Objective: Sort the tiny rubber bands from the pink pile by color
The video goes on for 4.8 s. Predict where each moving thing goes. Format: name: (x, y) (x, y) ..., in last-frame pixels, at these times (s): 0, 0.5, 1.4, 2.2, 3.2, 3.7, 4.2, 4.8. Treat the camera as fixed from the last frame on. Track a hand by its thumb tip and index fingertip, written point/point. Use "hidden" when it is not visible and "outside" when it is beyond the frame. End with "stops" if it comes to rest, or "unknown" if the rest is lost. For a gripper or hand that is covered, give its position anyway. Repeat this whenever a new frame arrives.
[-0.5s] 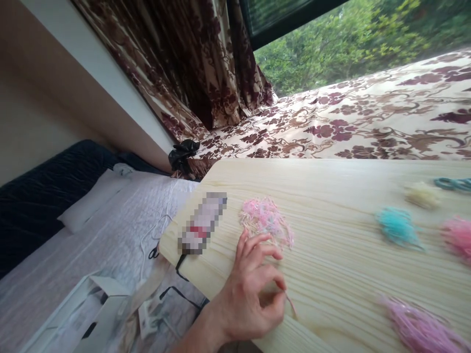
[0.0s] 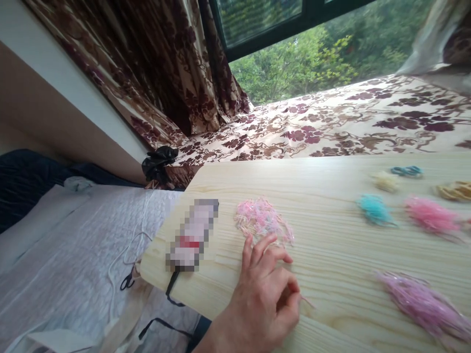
tiny pink rubber band: (306, 300) (301, 292) (308, 300) (317, 305) hidden hidden hidden hidden
left hand: (288, 290)/(298, 294) (288, 289)/(297, 290) (295, 292)/(300, 299) (310, 312)/(310, 306) (290, 282)/(292, 300) (283, 281)/(290, 288) (283, 281)/(288, 281) (284, 283)/(290, 282)

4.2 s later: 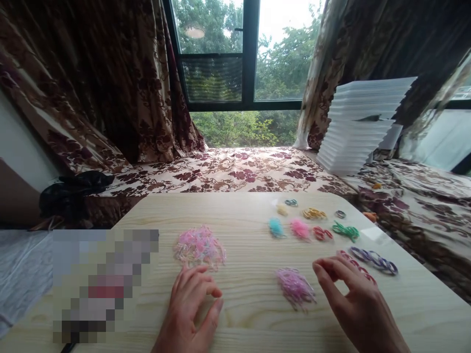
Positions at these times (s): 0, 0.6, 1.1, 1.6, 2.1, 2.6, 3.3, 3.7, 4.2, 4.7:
left hand: (213, 300)/(217, 299) (213, 300)/(219, 298) (214, 296)/(219, 294) (210, 293)/(217, 289) stops
right hand: (314, 266)/(313, 269) (311, 279)/(309, 280) (314, 271)/(308, 271) unknown

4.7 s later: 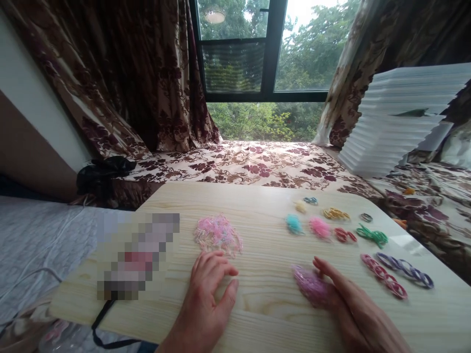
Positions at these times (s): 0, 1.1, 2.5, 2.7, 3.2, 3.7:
tiny pale pink rubber band: hidden (240, 252) (244, 271) (244, 269) hidden hidden
left hand: (231, 278)/(237, 278) (226, 274)/(232, 262) (224, 272)/(231, 260) (224, 273)/(232, 262) (234, 286)/(239, 278) (229, 285)/(237, 286)
right hand: (329, 288)/(313, 259) (243, 245)/(246, 256) (249, 263)/(252, 273) (250, 266)/(256, 278) (258, 289)/(250, 281) (257, 287)/(254, 283)

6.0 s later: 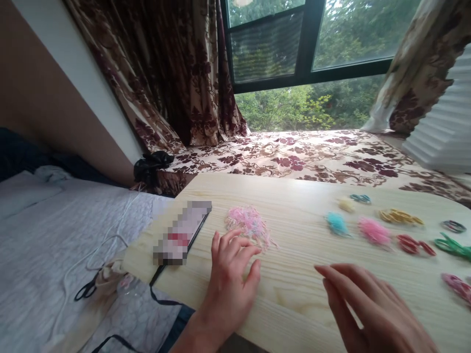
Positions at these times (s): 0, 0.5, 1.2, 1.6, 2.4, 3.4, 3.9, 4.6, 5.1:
right hand: (330, 288)/(316, 268) (281, 246)/(283, 258) (271, 231)/(269, 233) (269, 232)/(271, 242) (353, 218)/(354, 227) (268, 222)/(264, 227) (265, 229)/(261, 229) (264, 228)/(265, 237) (262, 231)/(262, 238)

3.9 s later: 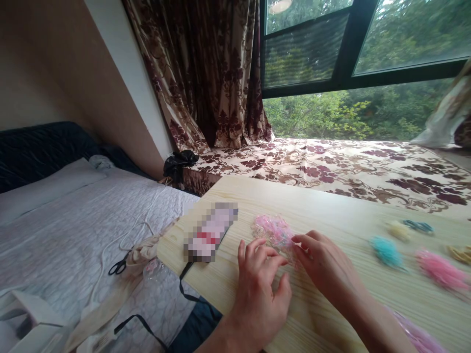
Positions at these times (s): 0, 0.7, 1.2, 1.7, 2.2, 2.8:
tiny pink rubber band: hidden hidden (291, 250) (297, 260) hidden hidden
right hand: (296, 243)/(290, 243) (295, 242)/(294, 252) (292, 245)/(291, 252) (297, 241)/(297, 253) unknown

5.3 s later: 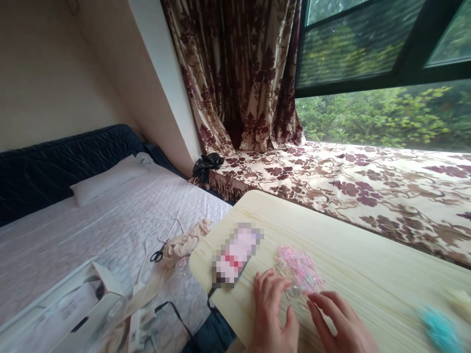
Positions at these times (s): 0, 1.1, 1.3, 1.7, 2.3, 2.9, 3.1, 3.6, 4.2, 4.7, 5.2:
tiny pink rubber band: hidden (326, 307) (342, 314) outside hidden hidden hidden hidden hidden hidden hidden
tiny light blue rubber band: hidden hidden hidden hidden hidden (307, 280) (307, 278) (316, 293) (400, 324) (459, 335) hidden
left hand: (282, 312)/(291, 284) (281, 306)/(287, 281) (281, 305)/(288, 283) (283, 306)/(291, 285) (283, 306)/(290, 283) (280, 305)/(284, 278) (280, 304)/(284, 278) (281, 307)/(285, 279) (281, 305)/(285, 282) stops

